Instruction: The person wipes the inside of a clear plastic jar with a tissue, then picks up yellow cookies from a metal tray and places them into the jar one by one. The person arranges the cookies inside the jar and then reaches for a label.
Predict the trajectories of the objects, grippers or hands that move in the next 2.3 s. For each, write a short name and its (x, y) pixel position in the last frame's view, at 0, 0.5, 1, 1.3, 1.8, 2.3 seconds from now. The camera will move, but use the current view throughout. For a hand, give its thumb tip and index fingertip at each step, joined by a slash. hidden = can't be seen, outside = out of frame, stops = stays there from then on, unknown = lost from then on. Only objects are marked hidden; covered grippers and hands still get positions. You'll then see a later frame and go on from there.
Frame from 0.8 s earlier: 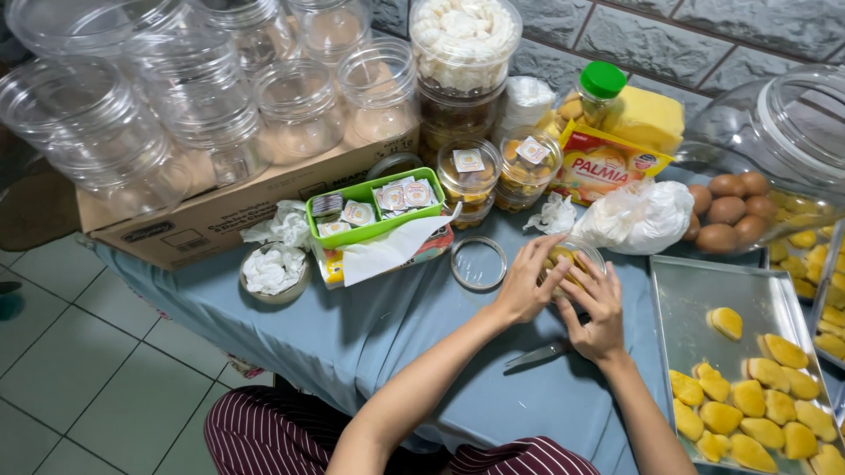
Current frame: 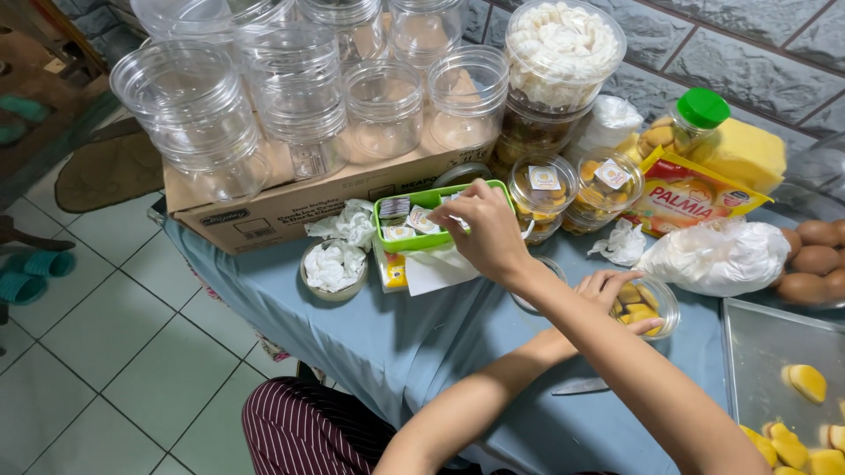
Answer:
small white square label packet: (421, 220) (419, 224) (427, 205) (474, 184) (663, 133) (700, 215)
left hand: (657, 324)/(641, 274) (656, 324)/(642, 278) (647, 327)/(636, 279) (628, 333)/(622, 299) (653, 335)/(640, 282) (654, 357)/(634, 266)
right hand: (444, 221)/(438, 220) (427, 216)/(430, 219) (427, 195)/(433, 193) (472, 179)/(485, 194) (675, 118)/(669, 131) (708, 207)/(703, 215)

